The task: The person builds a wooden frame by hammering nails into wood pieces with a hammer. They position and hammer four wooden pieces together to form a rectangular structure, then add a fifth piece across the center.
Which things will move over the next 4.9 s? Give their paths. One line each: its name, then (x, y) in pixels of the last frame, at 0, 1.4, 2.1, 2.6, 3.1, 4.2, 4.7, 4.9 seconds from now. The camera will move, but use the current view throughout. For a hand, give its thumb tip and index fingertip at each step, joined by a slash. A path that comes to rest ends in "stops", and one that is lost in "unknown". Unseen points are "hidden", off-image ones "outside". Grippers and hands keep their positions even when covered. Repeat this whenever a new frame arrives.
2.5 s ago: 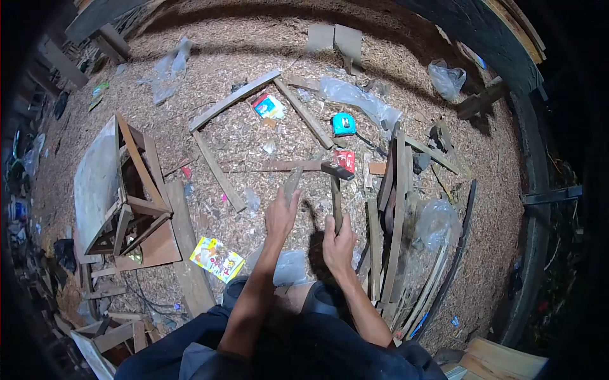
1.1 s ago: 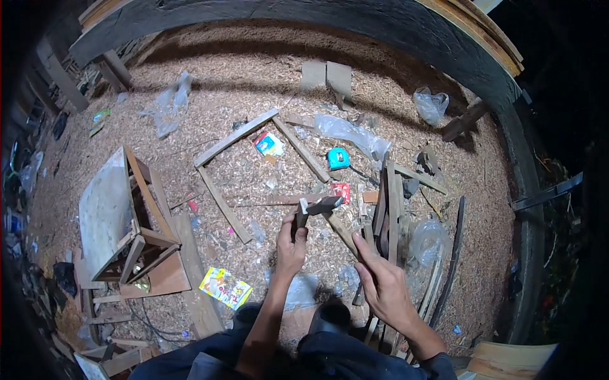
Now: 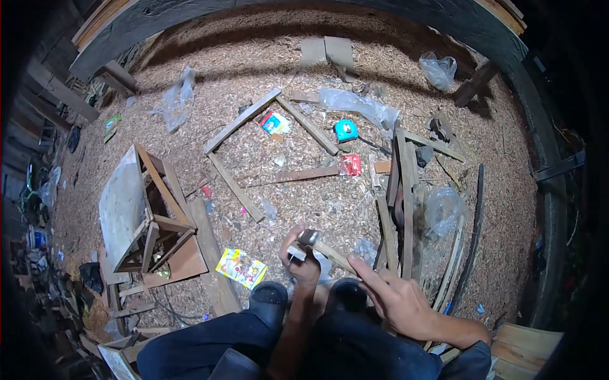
hammer with wooden handle: (330, 253) (342, 250) (344, 233) (360, 180) (322, 215) (340, 140) (337, 151) (340, 174)
wooden slat with nails: (300, 256) (306, 258) (305, 246) (294, 216) (279, 252) (248, 216) (240, 214) (235, 220)
U-shaped wooden frame: (243, 119) (243, 119) (243, 119) (243, 119) (243, 119) (241, 118) (249, 120) (256, 127)
left hand: (308, 246)/(293, 238) (314, 242)/(296, 240) (314, 236)/(295, 230) (316, 195)/(302, 192) (313, 221)/(304, 216) (256, 208)/(238, 204) (248, 209)/(232, 205) (241, 216)/(223, 209)
right hand: (369, 293)/(356, 262) (375, 288)/(366, 256) (369, 274)/(363, 237) (364, 219)/(369, 206) (336, 231)/(332, 214) (328, 150)/(340, 145) (331, 169)/(341, 165) (329, 193)/(339, 190)

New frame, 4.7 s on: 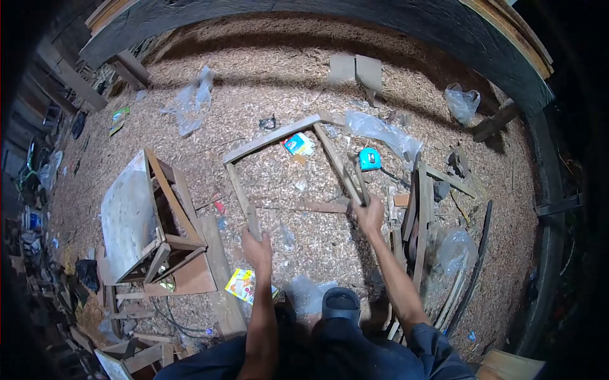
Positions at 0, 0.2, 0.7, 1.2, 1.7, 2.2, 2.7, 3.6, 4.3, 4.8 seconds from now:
hammer with wooden handle: (362, 182) (362, 206) (370, 204) stops
wooden slat with nails: (256, 237) (250, 242) (296, 251) (304, 240) (295, 232) (302, 238) stops
left hand: (265, 233)/(248, 227) (257, 238)/(237, 230) (338, 229)/(326, 216) (246, 230)/(241, 226) (238, 248)/(240, 247) (246, 251)/(245, 248) stops
right hand: (354, 201)/(363, 197) (349, 225)/(359, 222) (356, 218)/(357, 221) (358, 216)/(354, 219) (353, 216)/(351, 216) (358, 217)/(358, 220) stops

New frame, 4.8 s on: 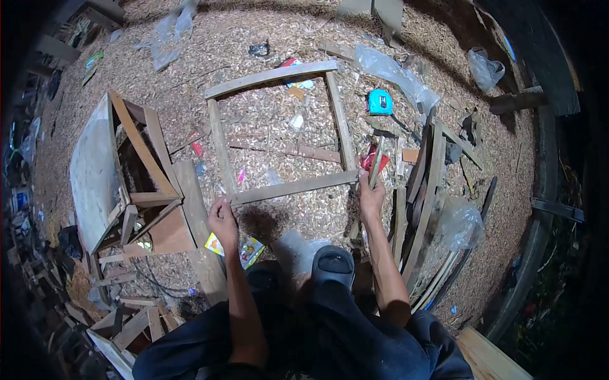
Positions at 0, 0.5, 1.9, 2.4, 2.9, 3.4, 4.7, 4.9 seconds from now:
hammer with wooden handle: (378, 160) (375, 161) (384, 162) (384, 191) (391, 205) (362, 203) (344, 217) (378, 195)
left hand: (226, 200)/(227, 198) (225, 200)/(226, 197) (330, 162)/(317, 177) stops
right hand: (362, 171)/(358, 176) (362, 172)/(360, 174) (381, 179)/(381, 178) (386, 217)/(390, 216) (384, 220)/(387, 222) (370, 222)/(377, 225) (366, 232)/(372, 224) (384, 219)/(390, 213)

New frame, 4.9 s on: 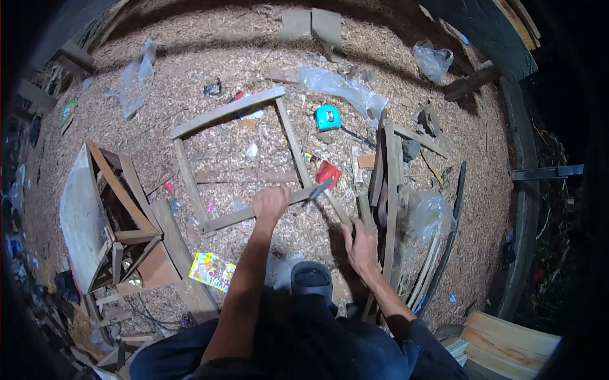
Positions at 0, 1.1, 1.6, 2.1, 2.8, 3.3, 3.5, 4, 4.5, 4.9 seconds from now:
hammer with wooden handle: (334, 204) (331, 209) (341, 197) (324, 177) (323, 177) (325, 211) (328, 212) (339, 210) (322, 211) (325, 213)
right hand: (344, 226)/(350, 219) (339, 233)/(343, 229) (332, 214)/(337, 215) (317, 190)/(318, 190) (318, 192)/(319, 190) (333, 234)/(339, 232) (333, 234)/(342, 235) (337, 231)/(345, 231) (335, 228)/(347, 228) (338, 228)/(351, 229)

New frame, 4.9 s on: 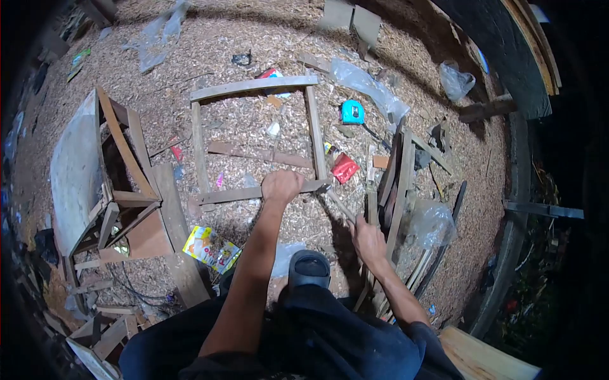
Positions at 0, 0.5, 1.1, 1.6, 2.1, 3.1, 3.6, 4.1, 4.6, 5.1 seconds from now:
hammer with wooden handle: (339, 204) (345, 195) (336, 197) (340, 202) (342, 197) (353, 191) (346, 197) (352, 205) (346, 196) (351, 204)
right hand: (350, 221)/(361, 224) (353, 217)/(364, 218) (350, 218)/(361, 218) (352, 218)/(362, 218) (354, 219)/(363, 218) (359, 212)/(369, 214) (356, 214)/(366, 215) (355, 219)/(362, 220) (360, 217)/(369, 218) (353, 220)/(361, 220)

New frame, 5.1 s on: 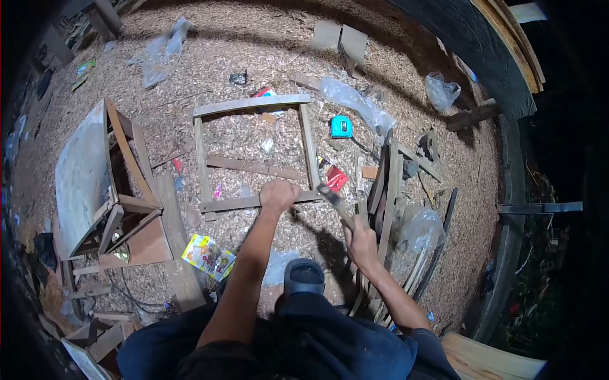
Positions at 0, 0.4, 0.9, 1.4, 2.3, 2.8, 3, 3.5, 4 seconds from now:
hammer with wooden handle: (341, 210) (337, 209) (336, 209) (331, 207) (340, 202) (340, 204) (330, 212) (335, 203) (359, 210)

